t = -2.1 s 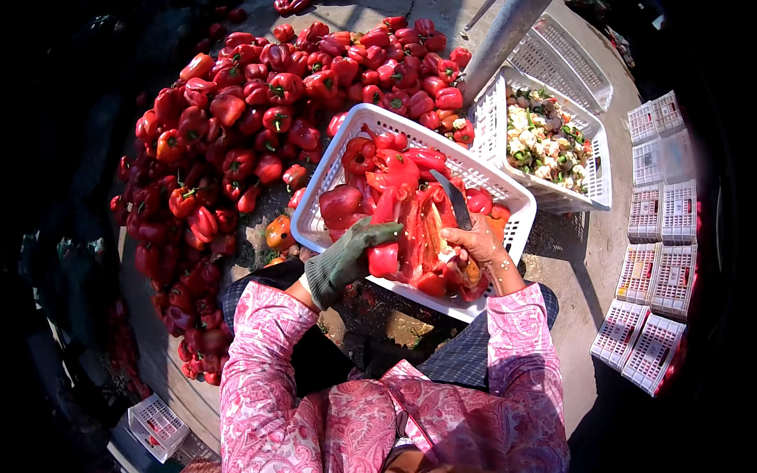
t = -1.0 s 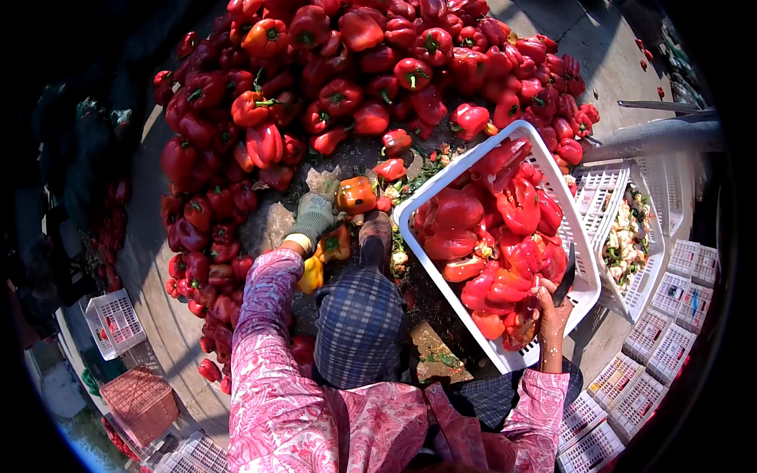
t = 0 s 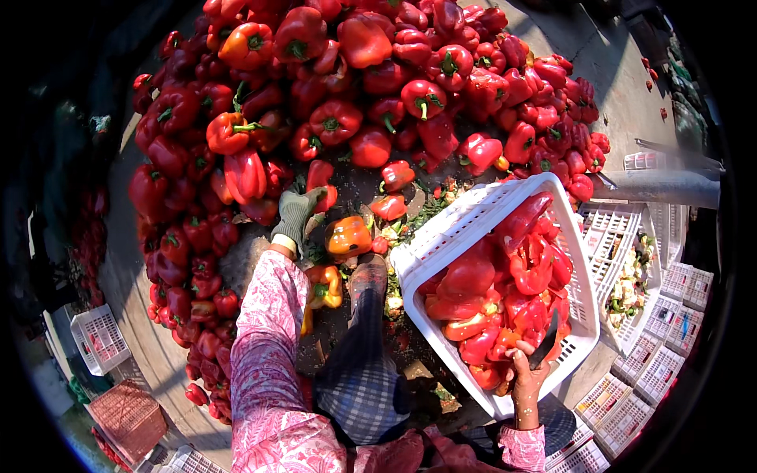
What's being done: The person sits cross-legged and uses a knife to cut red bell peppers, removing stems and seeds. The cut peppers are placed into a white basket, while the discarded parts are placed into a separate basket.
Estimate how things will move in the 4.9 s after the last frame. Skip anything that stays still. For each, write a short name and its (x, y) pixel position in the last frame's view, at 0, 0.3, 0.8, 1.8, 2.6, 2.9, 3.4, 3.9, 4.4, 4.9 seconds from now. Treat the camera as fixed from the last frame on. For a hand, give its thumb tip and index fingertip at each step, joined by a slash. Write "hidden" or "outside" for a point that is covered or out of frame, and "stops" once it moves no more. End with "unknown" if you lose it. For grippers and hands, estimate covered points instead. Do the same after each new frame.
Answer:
curved knife with wooden handle: (544, 343) (533, 350) (569, 375) (490, 390) (570, 360) (558, 350) (542, 355) (579, 366) (564, 356) (536, 363)
white basket of cut peppers: (499, 293) (514, 306) (557, 358) stops
orange-red bell pepper: (321, 184) (389, 243) (558, 369) (552, 324) (559, 356) (547, 358) (544, 355) (540, 349) (547, 366) (507, 375)
left hand: (323, 192)/(313, 192) (380, 250)/(382, 236) (538, 371)/(526, 364) (538, 314)/(535, 305) (554, 374)/(546, 349) (547, 369)/(546, 361) (540, 362)/(538, 351) (528, 352)/(522, 342) (536, 381)/(533, 364) (473, 379)/(493, 351)
right hand: (519, 351)/(519, 344) (515, 368)/(509, 350) (549, 397)/(536, 396) (489, 403)/(486, 402) (553, 364)/(552, 350) (547, 350)/(543, 344) (521, 367)/(529, 353) (581, 360)/(572, 357) (546, 372)/(547, 359) (530, 377)/(537, 361)

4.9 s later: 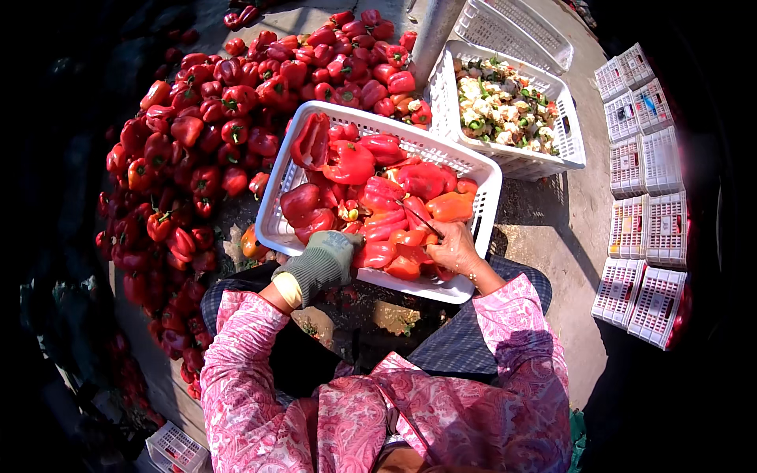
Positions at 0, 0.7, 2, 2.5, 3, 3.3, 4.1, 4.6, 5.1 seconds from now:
curved knife with wooden handle: (425, 225) (453, 184) (311, 208) (417, 200) (426, 196) (466, 184) (517, 159) (425, 201) (459, 246)
long red bell pepper: (181, 245) (181, 245) (236, 215) (371, 263) (378, 258) (356, 267) (376, 227) (405, 248) (414, 244)
left hand: (353, 267)/(358, 237) (298, 213)/(284, 177) (239, 236)/(252, 205) (376, 277)/(382, 227) (376, 263)/(388, 226) (362, 253)/(367, 236) (373, 213)/(370, 203) (387, 250)/(382, 236) (196, 275)/(186, 279)
right hand: (432, 240)/(424, 223) (442, 205)/(446, 190) (294, 233)/(298, 218) (387, 224)/(381, 207) (398, 214)/(396, 210) (447, 184)/(447, 183) (502, 145)/(500, 142) (417, 224)/(415, 215) (443, 219)/(446, 213)

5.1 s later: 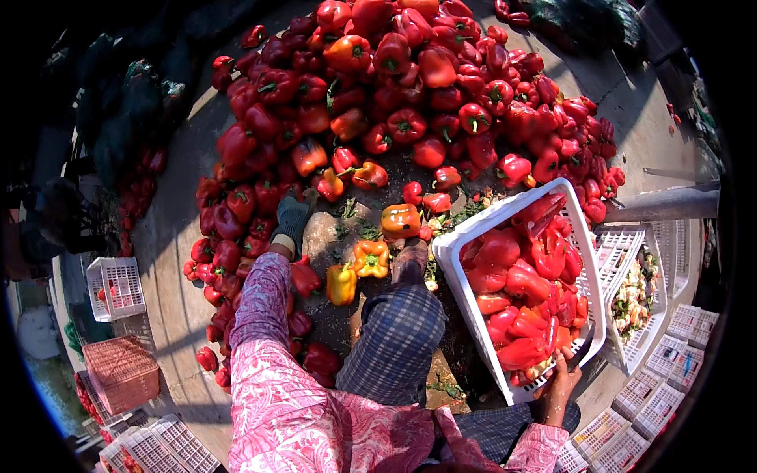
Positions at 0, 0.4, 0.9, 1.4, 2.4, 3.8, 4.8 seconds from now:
curved knife with wooden handle: (550, 376) (552, 353) (553, 318) (553, 336) (543, 336) (584, 347) (552, 339)
white basket of cut peppers: (523, 287) (522, 285) (522, 281) (519, 278) (567, 322) stops
round red bell pepper: (344, 161) (344, 161) (344, 161) (369, 151) (659, 406) (634, 396) (590, 391)
orange and green bell pepper: (309, 156) (313, 154) (375, 207) stops
red and yellow bell pepper: (328, 183) (328, 183) (359, 242) (362, 245) hidden hidden hidden
left hand: (314, 193)/(296, 185) (320, 159)/(295, 159) (368, 218)/(361, 204) (372, 178)/(359, 164) (575, 288)/(574, 265) (561, 349)/(578, 311) (542, 342)/(542, 338)
right hand: (560, 352)/(561, 346) (551, 336)/(552, 335) (532, 325)/(534, 324) (535, 333)/(536, 330) (529, 360)/(523, 352) (574, 356)/(574, 334) (537, 350)/(546, 339)

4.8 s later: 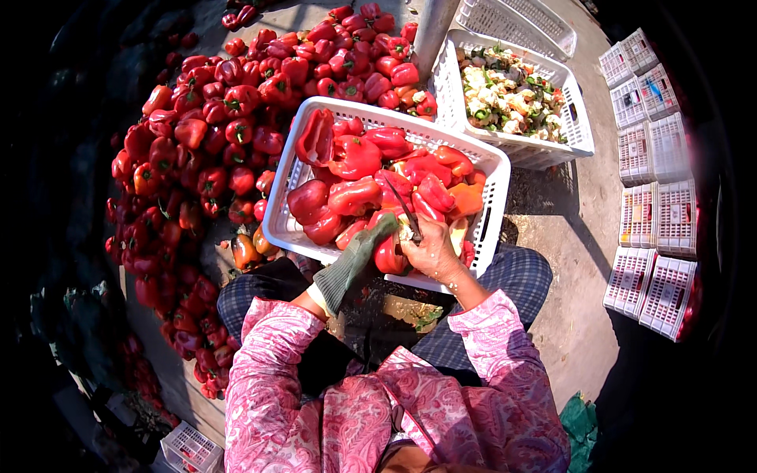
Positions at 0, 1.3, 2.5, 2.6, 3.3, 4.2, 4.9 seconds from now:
curved knife with wooden handle: (408, 215) (460, 187) (425, 201) (426, 203) (433, 191) (396, 208) (399, 237)
large lobed red bell pepper: (212, 182) (220, 179) (380, 225) (385, 230) (364, 202) (372, 201) (356, 198)
left hand: (390, 230)/(400, 224) (229, 175)/(199, 182) (374, 250)/(368, 196) (381, 255)/(375, 203) (361, 207)/(358, 197) (367, 207)/(352, 190) (335, 191)/(343, 189)
right hand: (401, 238)/(403, 222) (445, 193)/(449, 190) (405, 248)/(403, 205) (407, 248)/(405, 209) (427, 208)/(428, 210) (401, 235)/(401, 230) (402, 255)/(408, 254)

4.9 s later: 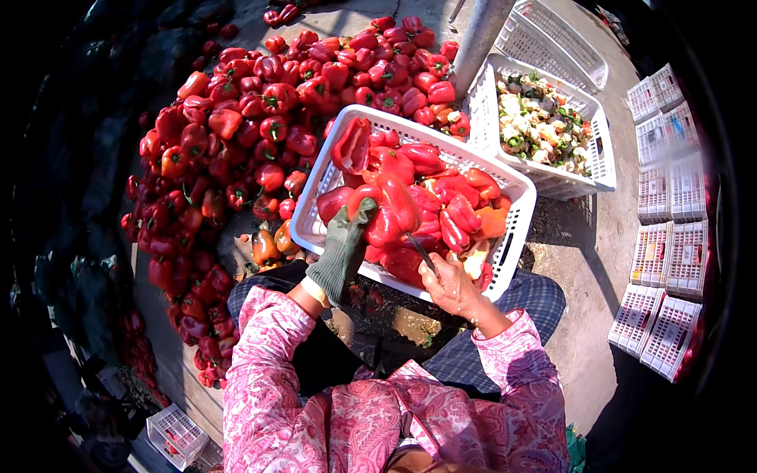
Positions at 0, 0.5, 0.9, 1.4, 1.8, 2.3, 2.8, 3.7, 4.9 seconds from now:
curved knife with wooden handle: (422, 252) (456, 224) (455, 207) (471, 206) (488, 219) (442, 225) (424, 240) (438, 232) (533, 131)
large lobed red bell pepper: (386, 209) (376, 189) (412, 229) (409, 243) (379, 234) (406, 244) (408, 240) (405, 243) hidden
left hand: (366, 201)/(374, 200) (355, 187)/(362, 180) (396, 221)/(402, 213) (372, 228)/(395, 226) (366, 212)/(391, 219) (400, 226)/(421, 230) (409, 253)/(419, 235) (404, 236)/(407, 222) (227, 259)/(211, 250)
right hand: (424, 270)/(429, 269) (438, 247)/(438, 228) (441, 223)/(437, 219) (462, 239)/(453, 228) (462, 244)/(475, 213) (410, 258)/(416, 238) (401, 264)/(421, 235) (410, 261)/(417, 261) (519, 141)/(523, 137)

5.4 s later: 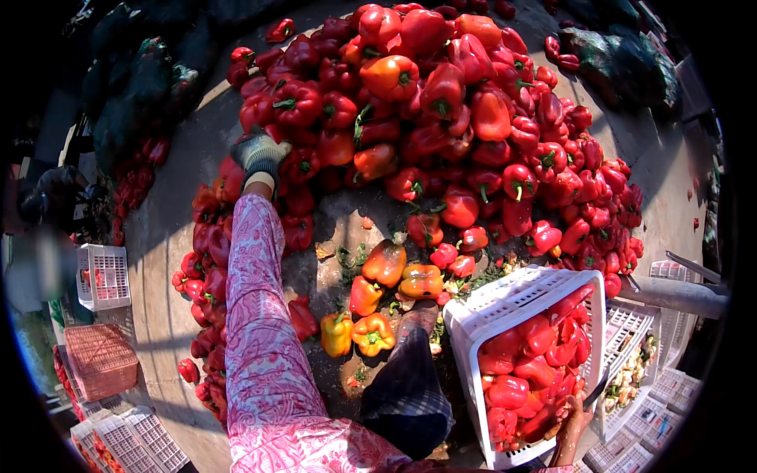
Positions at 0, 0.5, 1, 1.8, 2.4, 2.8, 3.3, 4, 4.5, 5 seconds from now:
curved knife with wooden handle: (594, 394) (578, 408) (560, 433) (527, 402) (525, 411) (525, 412) (518, 408) (537, 397) (547, 435) (572, 428)
orange and green bell pepper: (384, 263) (384, 263) (384, 263) (392, 231) stops
blocky red bell pepper: (240, 166) (348, 250) (351, 248) (451, 221) (451, 221) (506, 269) (500, 268) (543, 303) (624, 403) (583, 450)
left hand: (287, 145)/(257, 129) (357, 240)/(342, 229) (354, 243)/(346, 241) (389, 245)/(385, 228) (475, 266)/(478, 237) (507, 264)/(493, 242) (499, 266)/(485, 254) (518, 307)/(526, 275) (604, 394)/(614, 366) (567, 437)/(584, 402)
right hand: (583, 388)/(582, 389) (564, 407)/(564, 404) (546, 433)/(546, 427) (505, 416)/(506, 401) (507, 420)/(506, 413) (508, 422)/(504, 415) (500, 418)/(498, 411) (519, 410)/(519, 398) (535, 442)/(535, 431) (544, 439)/(582, 420)

